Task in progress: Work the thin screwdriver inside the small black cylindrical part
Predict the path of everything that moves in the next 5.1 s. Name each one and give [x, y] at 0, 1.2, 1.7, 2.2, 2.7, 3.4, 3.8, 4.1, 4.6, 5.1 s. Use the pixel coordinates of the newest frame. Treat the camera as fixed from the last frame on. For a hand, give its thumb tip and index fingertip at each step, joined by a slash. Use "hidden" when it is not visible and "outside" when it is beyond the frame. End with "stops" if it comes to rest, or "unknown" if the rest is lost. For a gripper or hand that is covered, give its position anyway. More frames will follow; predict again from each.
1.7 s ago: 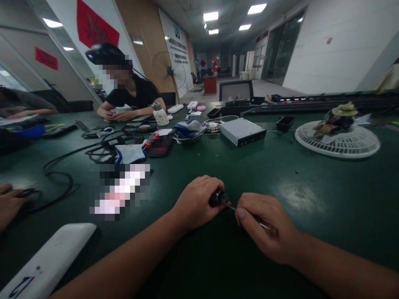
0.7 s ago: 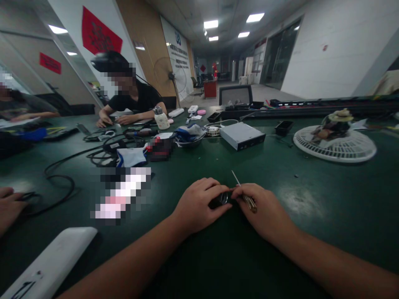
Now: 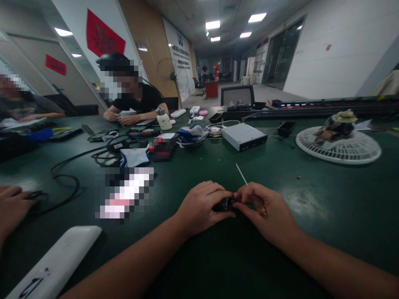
small black cylindrical part: [224, 204] [215, 203] stops
thin screwdriver with amber handle: [252, 191] [260, 215] [258, 218] [257, 218] [255, 220] [255, 219] [254, 217] [254, 216] [249, 220] [253, 219]
left hand: [235, 217]/[233, 197] [225, 202]/[216, 199] [227, 206]/[217, 203] [227, 206]/[218, 203] [226, 205]/[217, 201] [224, 205]/[217, 203] [223, 204]/[216, 203] [222, 207]/[218, 203] [226, 208]/[214, 210] [226, 206]/[215, 208]
right hand: [239, 205]/[243, 206] [253, 205]/[239, 220] [250, 209]/[242, 228] [248, 212]/[241, 227] [245, 216]/[238, 229] [243, 211]/[239, 225] [243, 211]/[240, 227] [243, 210]/[242, 229] [239, 220]/[235, 231] [240, 216]/[238, 228]

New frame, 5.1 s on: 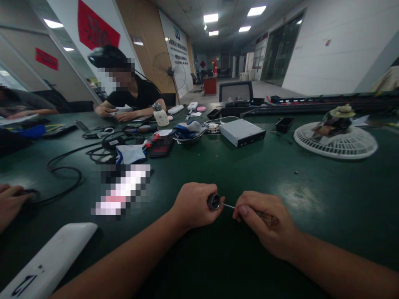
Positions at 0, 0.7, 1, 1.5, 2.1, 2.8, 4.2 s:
thin screwdriver with amber handle: [251, 213] [248, 214] [250, 220] [250, 221] [253, 218] [251, 222] [250, 219]
right hand: [237, 210]/[236, 223] [241, 215]/[240, 230] [242, 220]/[243, 238] [240, 219]/[244, 238] [241, 212]/[247, 232] [239, 219]/[244, 238] [237, 216]/[243, 234]

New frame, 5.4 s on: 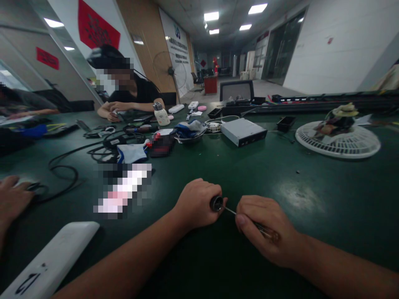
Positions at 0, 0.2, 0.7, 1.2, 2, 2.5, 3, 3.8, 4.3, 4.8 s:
small black cylindrical part: [216, 203] [216, 204] [216, 203] [216, 204] [217, 203] [211, 186] [217, 186] [226, 203] [212, 192] [214, 196]
thin screwdriver with amber handle: [251, 222] [248, 229] [249, 220] [249, 227] [248, 225] [243, 202] [248, 193] [250, 190] [254, 206] [253, 209]
left hand: [224, 201]/[216, 203] [224, 201]/[217, 203] [224, 201]/[216, 204] [224, 202]/[217, 204] [224, 202]/[217, 203] [212, 187]/[212, 180] [215, 191]/[217, 181] [228, 206]/[231, 199] [218, 190]/[216, 189] [222, 192]/[217, 191]
right hand: [235, 221]/[243, 236] [233, 226]/[243, 239] [234, 222]/[241, 236] [234, 227]/[242, 241] [233, 227]/[241, 240] [230, 217]/[234, 210] [234, 204]/[240, 201] [233, 203]/[240, 197] [248, 200]/[233, 205] [242, 204]/[234, 215]

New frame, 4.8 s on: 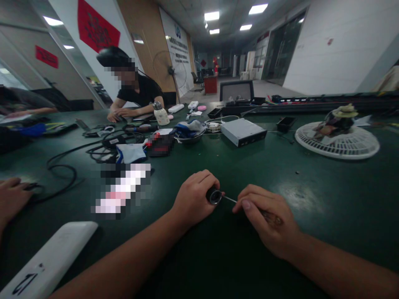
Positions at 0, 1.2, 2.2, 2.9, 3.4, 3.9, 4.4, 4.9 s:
thin screwdriver with amber handle: [252, 209] [251, 210] [250, 217] [247, 214] [249, 217] stops
right hand: [241, 204]/[233, 215] [239, 208]/[236, 220] [239, 215]/[237, 230] [237, 215]/[233, 226] [236, 214]/[235, 228] [237, 210]/[236, 224] [236, 215]/[234, 228] [237, 212]/[236, 226]

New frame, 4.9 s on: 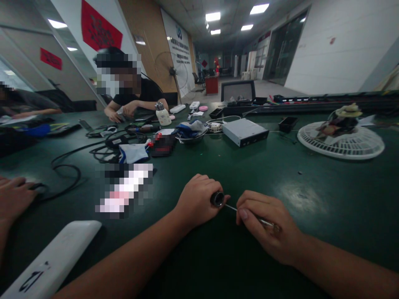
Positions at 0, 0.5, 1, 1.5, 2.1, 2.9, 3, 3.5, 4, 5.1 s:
right hand: [240, 211]/[239, 226] [241, 208]/[239, 222] [240, 214]/[236, 225] [240, 214]/[238, 229] [239, 214]/[238, 225] [238, 213]/[236, 224] [237, 219]/[235, 229] [238, 214]/[237, 227] [238, 213]/[235, 223] [238, 217]/[234, 226]

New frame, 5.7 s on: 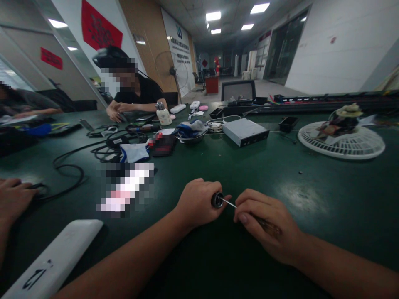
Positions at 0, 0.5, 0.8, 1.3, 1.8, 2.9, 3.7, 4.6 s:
small black cylindrical part: [218, 200] [218, 201] [218, 201] [217, 200] [217, 200] [217, 201] [223, 195] [226, 193]
thin screwdriver with amber handle: [251, 215] [252, 218] [253, 221] [253, 218] [251, 222] [256, 220] [254, 188] [247, 191]
left hand: [229, 200]/[217, 200] [228, 199]/[217, 201] [228, 200]/[217, 201] [229, 198]/[217, 200] [228, 199]/[217, 201] [229, 199]/[217, 200] [228, 202]/[226, 191] [224, 190]/[232, 187]
right hand: [239, 216]/[236, 224] [240, 219]/[237, 229] [240, 221]/[239, 233] [240, 215]/[238, 228] [238, 221]/[236, 231] [245, 216]/[246, 234] [241, 190]/[235, 189] [236, 208]/[239, 199]

